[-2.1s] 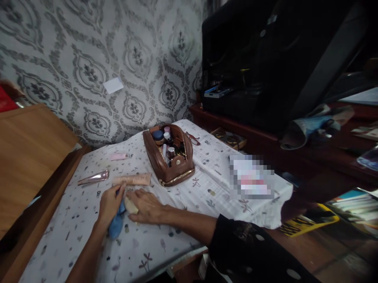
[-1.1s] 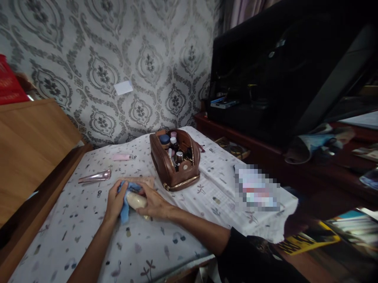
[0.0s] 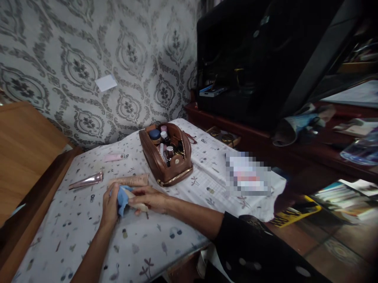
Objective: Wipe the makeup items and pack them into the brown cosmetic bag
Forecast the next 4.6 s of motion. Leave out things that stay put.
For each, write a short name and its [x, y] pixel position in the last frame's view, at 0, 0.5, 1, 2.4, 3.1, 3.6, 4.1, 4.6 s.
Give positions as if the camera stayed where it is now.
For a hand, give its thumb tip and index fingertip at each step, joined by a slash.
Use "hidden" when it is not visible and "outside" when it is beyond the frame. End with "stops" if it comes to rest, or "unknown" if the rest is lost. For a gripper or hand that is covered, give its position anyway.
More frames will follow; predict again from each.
blue cleaning cloth: [122, 199] [120, 197] hidden [119, 205] [120, 205] [119, 206] [118, 207] [127, 205]
cream-yellow tube with white cap: [137, 202] [136, 201] [137, 199] [132, 191] [135, 194] [135, 199] [135, 205] [137, 195]
right hand: [127, 203]/[127, 199] [129, 197]/[126, 194] [131, 191]/[130, 189] [131, 199]/[130, 185] [131, 191]/[130, 187] [128, 196]/[128, 196] [127, 206]/[126, 200] [127, 200]/[134, 185]

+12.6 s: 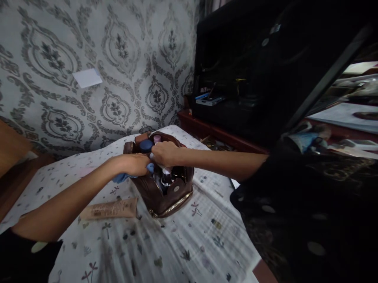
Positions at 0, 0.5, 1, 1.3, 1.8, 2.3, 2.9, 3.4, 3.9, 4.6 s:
blue cleaning cloth: hidden [121, 180] [93, 212] [73, 235] [80, 206] [88, 192] [95, 178] [39, 227] [6, 251] [101, 228]
pale pink tube with silver cap: [87, 171] [87, 171] [87, 171] [87, 171] [87, 171] hidden hidden [66, 209] [48, 238] [117, 248]
long peach-beige tube: [110, 210] [110, 210] [110, 210] [110, 210] [102, 213] [110, 208] [107, 208] [105, 210] [103, 219] [109, 230]
right hand: [156, 159]/[156, 156] [169, 169]/[164, 163] [159, 171]/[158, 177] [140, 269]/[144, 269] [116, 222]/[113, 209] [121, 218]/[118, 208] [124, 218]/[117, 205] [121, 218]/[117, 204] [116, 225]/[104, 221] [106, 227]/[106, 222]

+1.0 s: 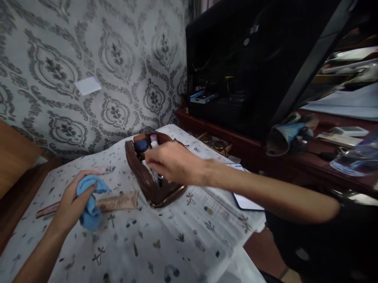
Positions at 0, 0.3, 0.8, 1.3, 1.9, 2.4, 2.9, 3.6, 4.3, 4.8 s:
blue cleaning cloth: [98, 205] [82, 224] [87, 202] [93, 189] [99, 177] [54, 217] [31, 232] [106, 218] [102, 213] [95, 233]
pale pink tube with silver cap: [102, 170] [102, 170] [102, 170] hidden hidden [72, 204] [52, 230] [117, 238] [115, 243] [108, 248]
long peach-beige tube: [115, 202] [115, 202] [106, 206] [114, 201] [111, 201] [109, 202] [108, 209] [112, 214] stops
right hand: [151, 164]/[151, 170] [139, 246]/[142, 247] [119, 214]/[116, 203] [123, 211]/[121, 202] [126, 210]/[120, 200] [123, 210]/[120, 199] [119, 216]/[109, 213] [110, 216]/[110, 214] [106, 225]/[108, 225] [103, 235]/[105, 223]

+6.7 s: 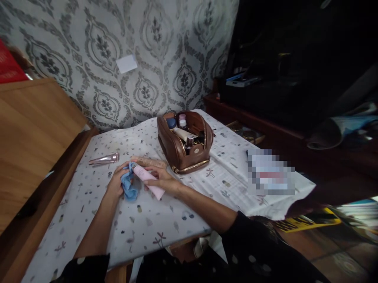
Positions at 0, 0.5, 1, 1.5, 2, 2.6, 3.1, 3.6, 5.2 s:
blue cleaning cloth: [128, 185] [131, 187] [130, 186] [130, 185] [129, 186] [143, 185] [137, 184] [132, 188] [136, 183]
pale pink tube with silver cap: [148, 182] [148, 183] [147, 182] [146, 178] [147, 184] [150, 173] [149, 177] [146, 185] [144, 161]
left hand: [132, 170]/[135, 162] [135, 166]/[135, 167] [135, 166]/[135, 164] [134, 166]/[134, 163] [133, 166]/[132, 164] [152, 176]/[148, 165] [150, 182]/[149, 170] [139, 190]/[140, 177] [132, 159]/[139, 155]
right hand: [142, 182]/[141, 170] [142, 185]/[142, 172] [143, 179]/[144, 173] [142, 183]/[142, 173] [144, 182]/[140, 174] [146, 175]/[148, 163] [149, 167]/[150, 164] [150, 161]/[153, 164] [141, 182]/[144, 166]

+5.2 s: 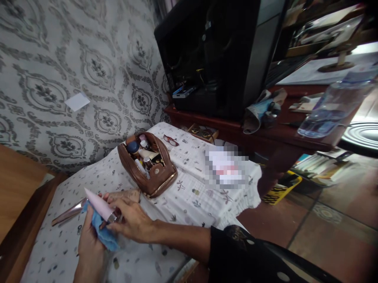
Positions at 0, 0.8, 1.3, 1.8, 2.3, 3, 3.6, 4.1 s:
blue cleaning cloth: [103, 232] [113, 200] [120, 179] [118, 180] [118, 181] [116, 171] [127, 185] [116, 205]
pale pink tube with silver cap: [101, 206] [128, 165] [138, 156] [131, 153] [130, 158] [139, 164] stops
right hand: [104, 232]/[106, 209] [128, 187]/[131, 171] [142, 164]/[145, 162] [137, 161]/[141, 159] [133, 163]/[135, 162] [154, 162]/[149, 161] [146, 161]/[143, 161] [145, 160]/[141, 159]

